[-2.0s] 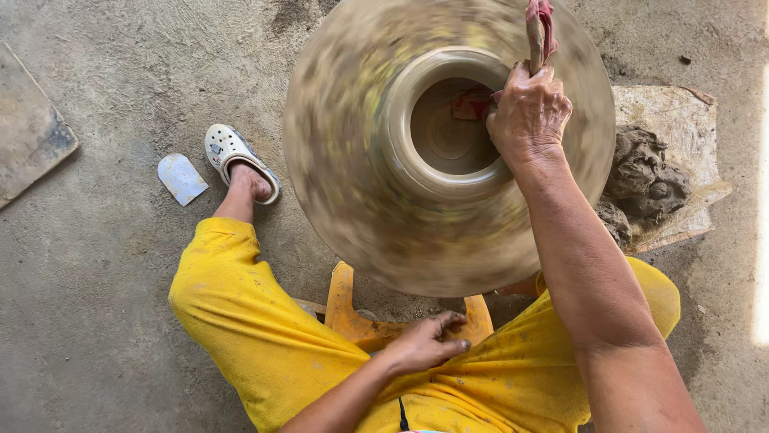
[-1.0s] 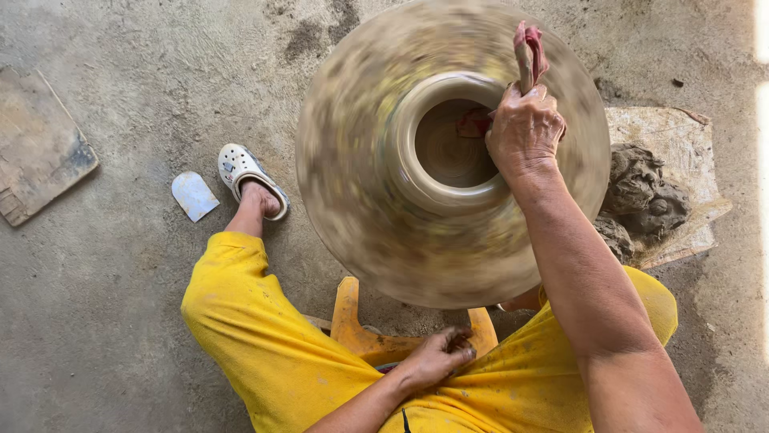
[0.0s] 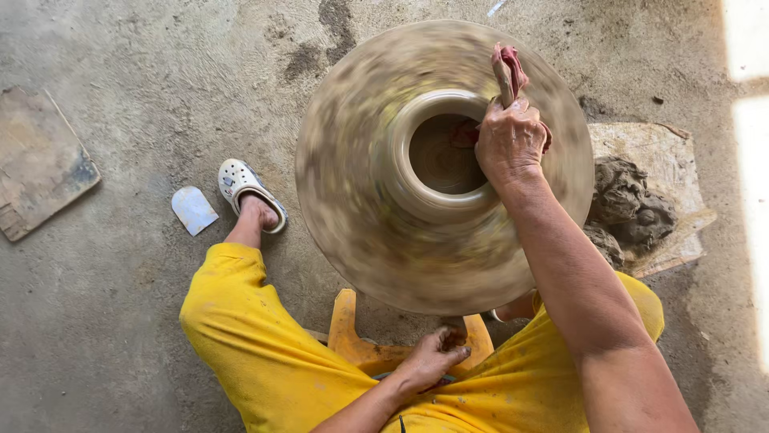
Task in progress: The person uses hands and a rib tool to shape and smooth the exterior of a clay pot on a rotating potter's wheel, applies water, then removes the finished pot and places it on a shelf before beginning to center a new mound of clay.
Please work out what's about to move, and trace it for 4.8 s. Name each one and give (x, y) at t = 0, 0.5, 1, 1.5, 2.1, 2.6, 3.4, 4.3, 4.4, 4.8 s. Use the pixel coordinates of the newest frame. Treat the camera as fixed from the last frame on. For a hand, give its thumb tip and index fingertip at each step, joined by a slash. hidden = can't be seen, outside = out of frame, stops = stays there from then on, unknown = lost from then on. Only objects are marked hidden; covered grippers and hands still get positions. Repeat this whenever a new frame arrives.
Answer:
muddy red cloth: (508, 77) (507, 75) (502, 75) (500, 73) (498, 72) (498, 71) (494, 71) stops
left hand: (469, 348)/(465, 331) (467, 359)/(461, 343) (472, 369)/(464, 345) (297, 150)/(285, 144) (274, 162)/(248, 163) (353, 264)/(318, 274) (479, 371)/(476, 345) (479, 357)/(477, 348) (470, 346)/(470, 330) (303, 151)/(301, 143)

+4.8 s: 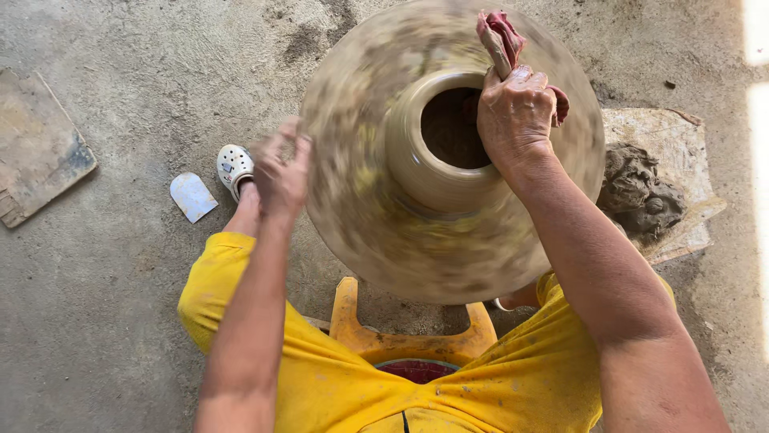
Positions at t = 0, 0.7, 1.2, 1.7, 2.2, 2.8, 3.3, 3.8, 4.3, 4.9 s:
left hand: (305, 133)/(303, 125) (476, 340)/(470, 324) (478, 344)/(471, 328) (478, 345)/(470, 327) (477, 345)/(467, 327) (478, 347)/(470, 327) (480, 351)/(472, 333) (479, 349)/(471, 330) (305, 141)/(274, 124) (306, 166)/(252, 164)
right hand: (505, 97)/(512, 75) (506, 98)/(513, 71) (505, 93)/(511, 78) (510, 100)/(511, 51) (516, 94)/(516, 70) (513, 92)/(523, 35) (511, 96)/(524, 80) (516, 94)/(527, 44) (513, 102)/(521, 85) (515, 98)/(526, 70)

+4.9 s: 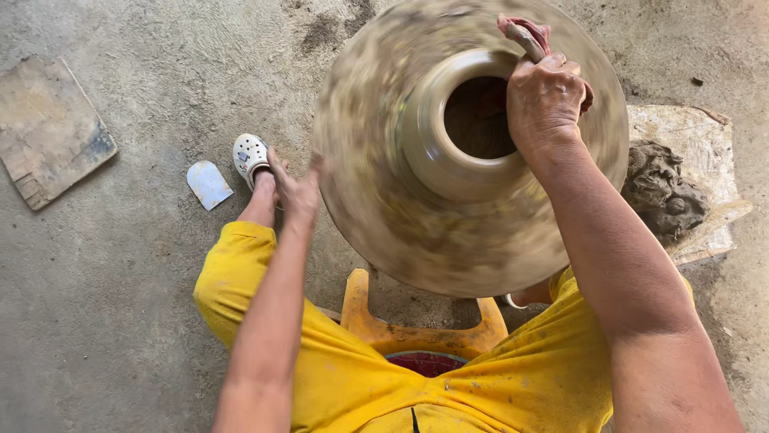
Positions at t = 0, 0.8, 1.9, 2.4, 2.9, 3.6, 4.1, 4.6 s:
muddy red cloth: (527, 40) (519, 38) (521, 40) (513, 38) (524, 41) (519, 42) (531, 81) (580, 200)
left hand: (322, 156)/(269, 153) (485, 341)/(479, 323) (481, 339)/(474, 322) (481, 341)/(476, 323) (343, 144)/(335, 131) (480, 331)/(478, 319) (474, 335)/(473, 320) (460, 321)/(461, 307)
right hand: (536, 90)/(549, 61) (531, 90)/(538, 79) (534, 94)/(545, 73) (529, 99)/(539, 78) (532, 96)/(548, 45) (527, 98)/(542, 61) (592, 95)/(614, 79) unknown

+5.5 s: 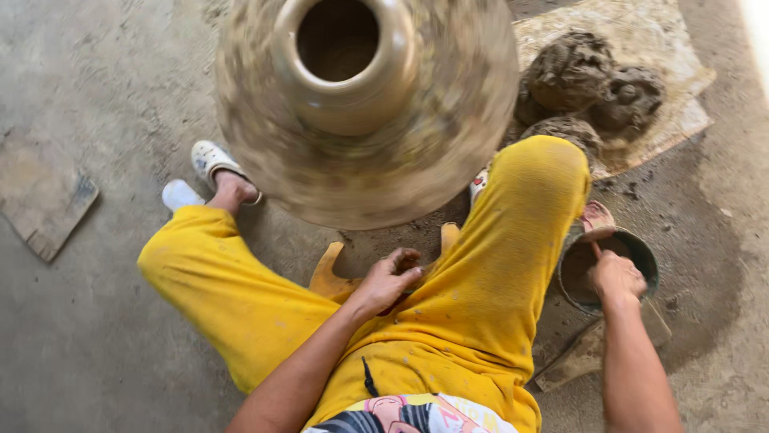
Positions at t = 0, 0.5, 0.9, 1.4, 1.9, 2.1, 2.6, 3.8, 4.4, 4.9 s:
round potter's wheel: (365, 82) (361, 86) (357, 83) (357, 83) (357, 83) (357, 83) (362, 85) (346, 72) stops
flat orange rib tool: (597, 251) (541, 164) (474, 59) (429, 67) (422, 72) (422, 74) (421, 75) (428, 70) stops
left hand: (419, 270)/(419, 257) (254, 152)/(234, 138) (433, 259)/(438, 250) (427, 261)/(432, 251) (427, 263)/(432, 254) (425, 266)/(430, 256) (227, 126)/(193, 128) outside/(383, 42) outside/(350, 32) outside/(347, 33)
right hand: (601, 259)/(607, 262) (579, 220)/(583, 216) (477, 60)/(491, 41) (429, 89)/(434, 60) (426, 94)/(433, 41) (425, 95)/(433, 43) (423, 94)/(431, 40) (431, 96)/(430, 49) (436, 92)/(428, 51) (434, 87)/(428, 46)

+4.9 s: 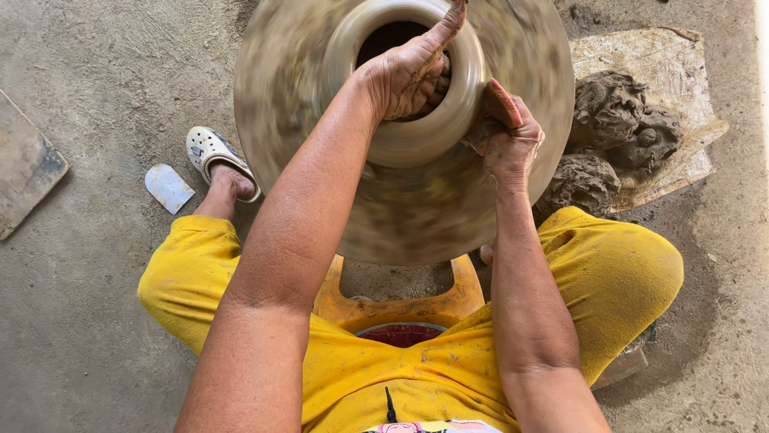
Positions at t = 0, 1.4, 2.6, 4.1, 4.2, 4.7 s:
flat orange rib tool: (499, 111) (497, 102) (476, 97) (463, 95) stops
left hand: (457, 6)/(415, 63) (454, 5)/(420, 64) (453, 7)/(444, 78) (450, 3)/(445, 48) (452, 3)/(448, 51) (471, 19)/(461, 81)
right hand: (488, 125)/(492, 84) (487, 112)/(485, 81) (484, 103)/(487, 84) (488, 107)/(480, 83) (487, 107)/(479, 84) (487, 110)/(477, 92)

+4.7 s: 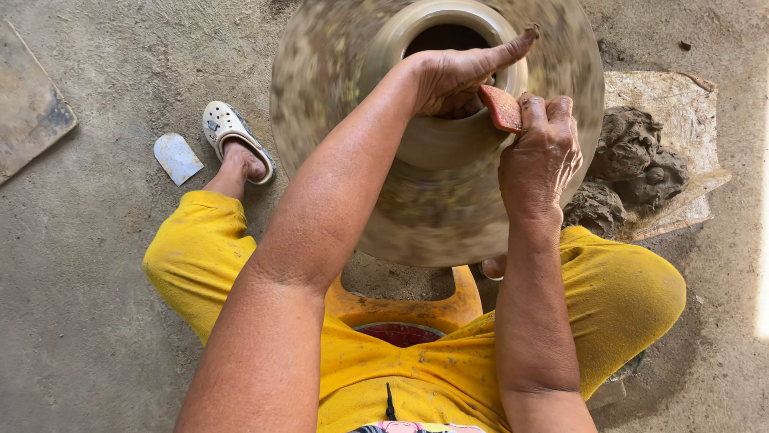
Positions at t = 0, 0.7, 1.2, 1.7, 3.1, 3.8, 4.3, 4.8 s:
flat orange rib tool: (501, 108) (548, 112) (532, 107) (509, 105) (506, 98) (502, 98) (509, 98) (513, 102)
left hand: (526, 36)/(497, 94) (307, 159)/(292, 171) (519, 85)/(514, 47) outside/(502, 85) outside/(468, 63) outside/(498, 80) outside/(499, 54) (513, 0)/(509, 102)
right hand: (526, 125)/(520, 106) (534, 115)/(541, 94) (532, 107)/(534, 86) (521, 117)/(519, 85) (521, 112)/(516, 78) (519, 113)/(512, 77) (527, 112)/(519, 77) (525, 116)/(522, 79)

